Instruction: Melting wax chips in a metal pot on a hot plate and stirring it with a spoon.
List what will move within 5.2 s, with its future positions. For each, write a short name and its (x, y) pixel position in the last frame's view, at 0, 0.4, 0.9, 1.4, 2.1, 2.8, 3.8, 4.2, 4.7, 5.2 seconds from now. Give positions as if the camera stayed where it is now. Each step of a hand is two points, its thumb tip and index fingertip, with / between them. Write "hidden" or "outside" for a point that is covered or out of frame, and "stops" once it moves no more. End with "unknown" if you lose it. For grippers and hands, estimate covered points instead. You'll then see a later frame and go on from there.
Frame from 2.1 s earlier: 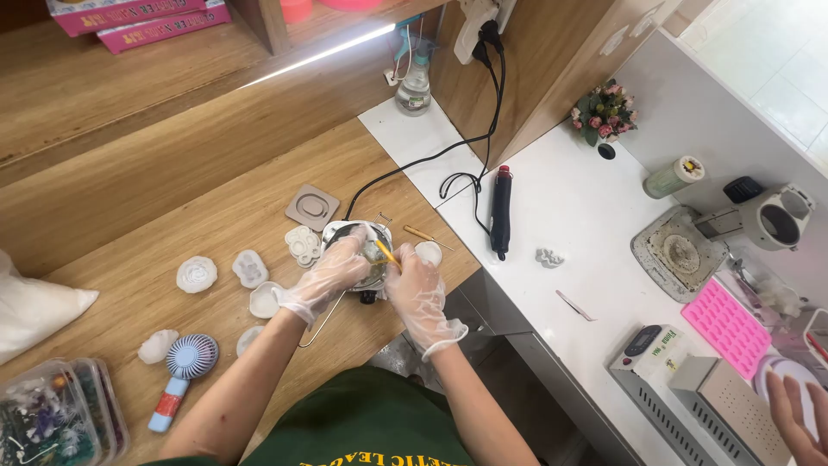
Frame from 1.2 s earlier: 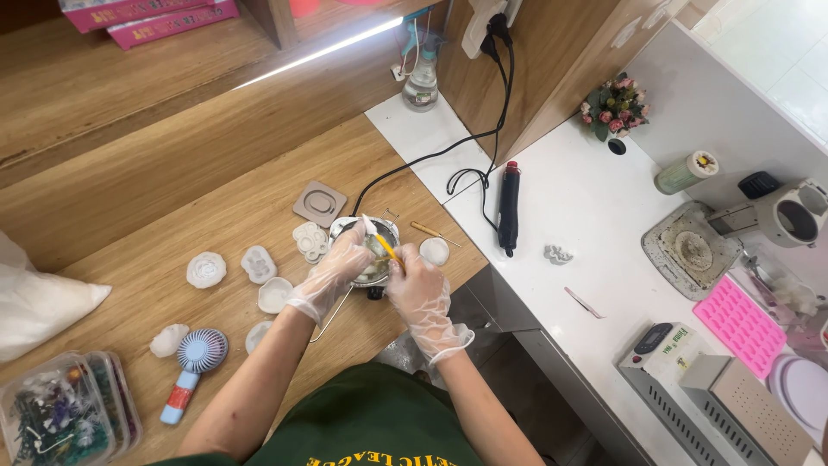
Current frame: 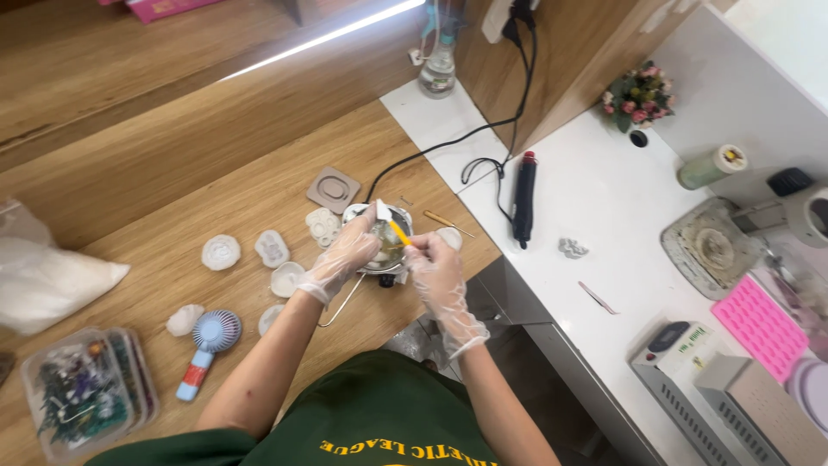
yellow sculpting tool with white tips: (404, 238) (420, 236) (401, 247) (461, 230) (484, 224) (465, 223) stops
thin gold spoon: hidden (407, 244) (407, 244) (407, 244) (407, 244) (407, 244) (408, 241) (407, 226) (417, 258) (404, 268)
left hand: (371, 242)/(371, 202) (364, 239)/(383, 207) (356, 245)/(376, 222) (342, 245)/(355, 221) (293, 321)/(289, 301) (345, 301)/(318, 270) (338, 304)/(335, 264) stops
right hand: (408, 248)/(408, 246) (423, 247)/(425, 246) (408, 257)/(407, 248) (470, 244)/(471, 235) (490, 267)/(493, 230) (399, 228)/(394, 225) (430, 242)/(419, 237) (434, 230)/(431, 232) (434, 252)/(429, 254) (422, 263)/(413, 265)

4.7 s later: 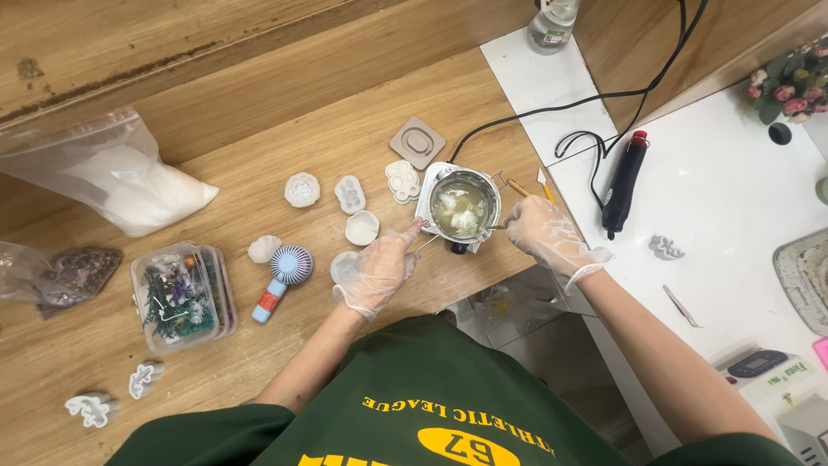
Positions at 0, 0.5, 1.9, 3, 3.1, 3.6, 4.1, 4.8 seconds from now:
thin gold spoon: (492, 228) (475, 235) (490, 219) (498, 211) (500, 199) (487, 214) (497, 202) (492, 192)
right hand: (516, 226)/(509, 227) (499, 235)/(490, 234) (504, 215)/(503, 216) (520, 210)/(513, 205) (522, 207)/(517, 198) (509, 221)/(502, 213) (501, 220)/(508, 222) (496, 202)/(502, 207)

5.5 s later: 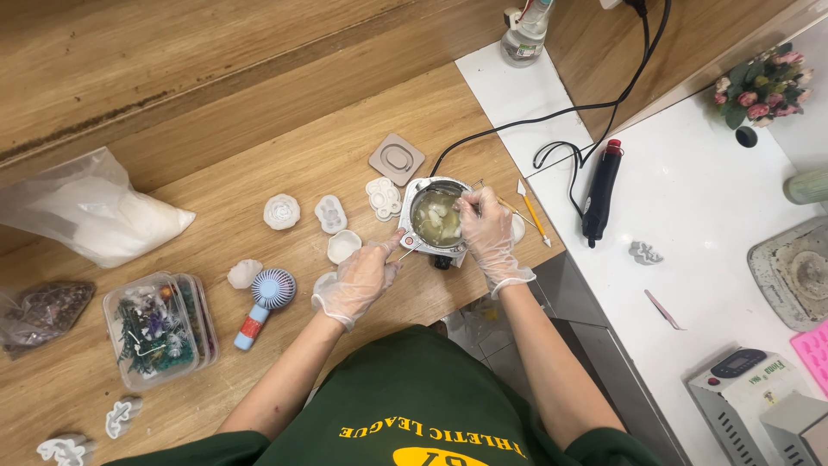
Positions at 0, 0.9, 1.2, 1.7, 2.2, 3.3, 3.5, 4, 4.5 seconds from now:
thin gold spoon: (461, 207) (476, 208) (475, 209) (471, 204) (452, 202) (462, 213) (461, 211) (452, 200) (435, 217)
right hand: (462, 199)/(467, 202) (484, 224)/(484, 214) (483, 230)/(484, 215) (483, 217)/(479, 204) (464, 210)/(460, 200) (476, 199)/(468, 200) (477, 189)/(466, 196) (469, 181)/(459, 190) (447, 192)/(443, 205)

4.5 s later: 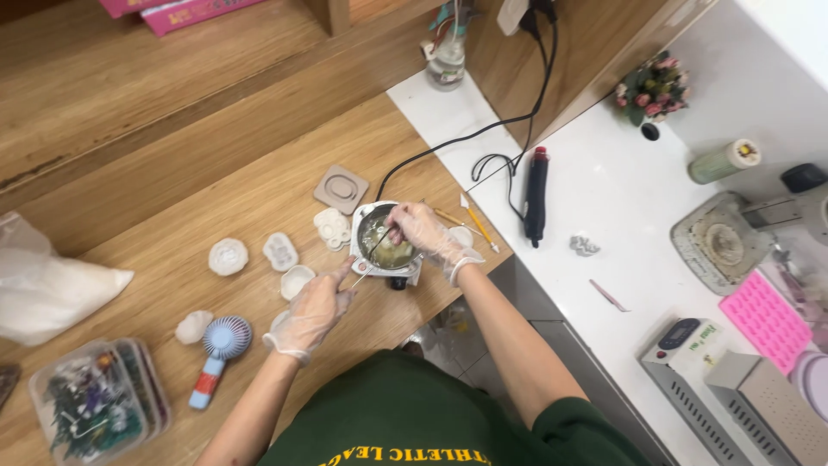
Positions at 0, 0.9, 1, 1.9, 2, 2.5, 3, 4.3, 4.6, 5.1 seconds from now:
thin gold spoon: (384, 237) (417, 244) (406, 246) (394, 235) (403, 231) (427, 225) (403, 238) (407, 268) (406, 263) (431, 235)
right hand: (392, 211)/(390, 224) (429, 227)/(423, 239) (417, 235)/(410, 241) (400, 237)/(393, 233) (409, 233)/(404, 231) (444, 230)/(441, 222) (409, 241)/(404, 239) (442, 267)/(433, 269) (437, 261)/(429, 264) (446, 236)/(441, 232)

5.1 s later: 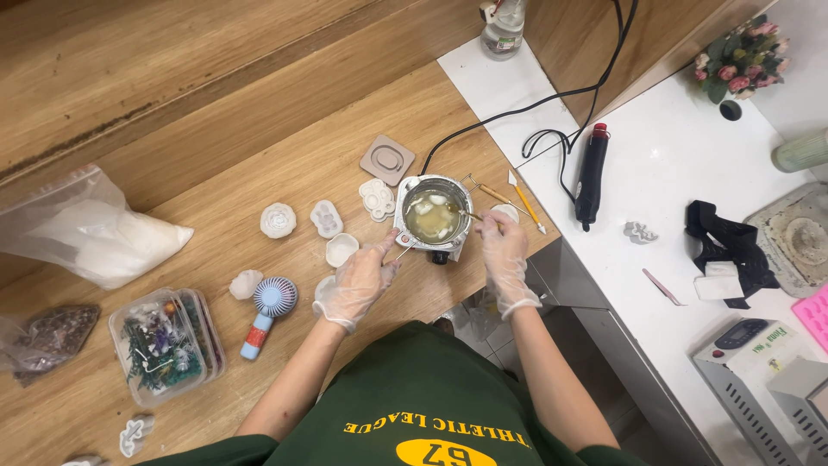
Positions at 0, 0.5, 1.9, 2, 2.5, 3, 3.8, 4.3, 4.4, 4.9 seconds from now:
thin gold spoon: (471, 215) (458, 228) (442, 203) (438, 212) (444, 204) (449, 202) (457, 211) (461, 210) (463, 211) (471, 206)
left hand: (398, 264)/(395, 230) (394, 264)/(393, 228) (397, 266)/(394, 232) (397, 265)/(393, 232) (396, 265)/(393, 231) (399, 265)/(396, 233) (403, 266)/(383, 236) (326, 302)/(313, 294) (322, 314)/(311, 307) (366, 323)/(352, 313)
right hand: (487, 218)/(482, 213) (477, 212)/(471, 219) (452, 205)/(446, 202) (444, 207)/(439, 207) (455, 198)/(446, 201) (463, 199)/(457, 198) (475, 210)/(468, 208) (481, 211)/(473, 207) (479, 211)/(471, 207) (486, 208)/(479, 203)

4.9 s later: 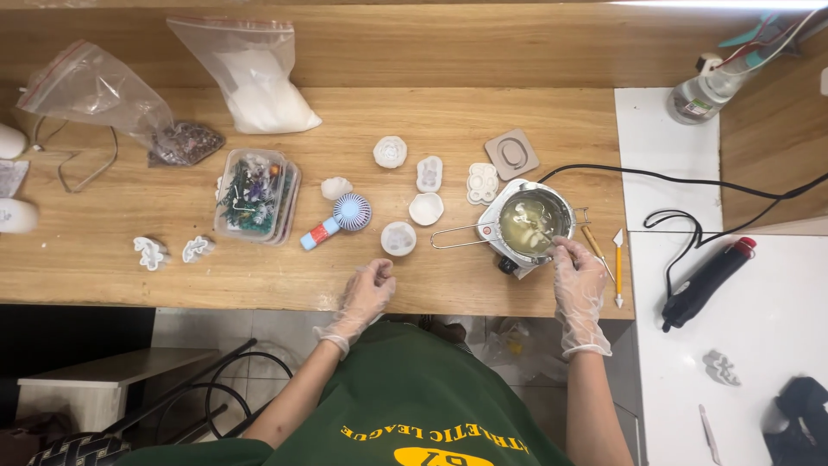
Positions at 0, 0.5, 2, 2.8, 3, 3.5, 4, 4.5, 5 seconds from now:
metal melting pot with wire handle: (534, 223) (534, 223) (548, 227) (384, 222) (324, 241) (117, 228) (31, 166) (47, 148) (34, 152)
thin gold spoon: (547, 238) (556, 236) (557, 250) (211, 189) (211, 189) (211, 189) (211, 189) (211, 189) (218, 164)
round translucent silicone mold: (399, 238) (399, 238) (399, 238) (399, 238) (399, 238) (364, 228) (356, 233) (225, 207) (266, 220)
left hand: (393, 280)/(388, 265) (415, 253)/(412, 246) (476, 249)/(460, 259) (362, 267)/(358, 288) (322, 287)/(322, 308) (199, 291)/(200, 314) (168, 231)/(166, 250) (192, 214)/(193, 228) (196, 215)/(192, 230)
right hand: (560, 249)/(557, 241) (568, 252)/(564, 242) (549, 257)/(559, 246) (447, 248)/(461, 223) (414, 260)/(437, 210) (397, 249)/(423, 209) (390, 250)/(427, 227) (259, 231)/(282, 189) (276, 160)/(294, 150)

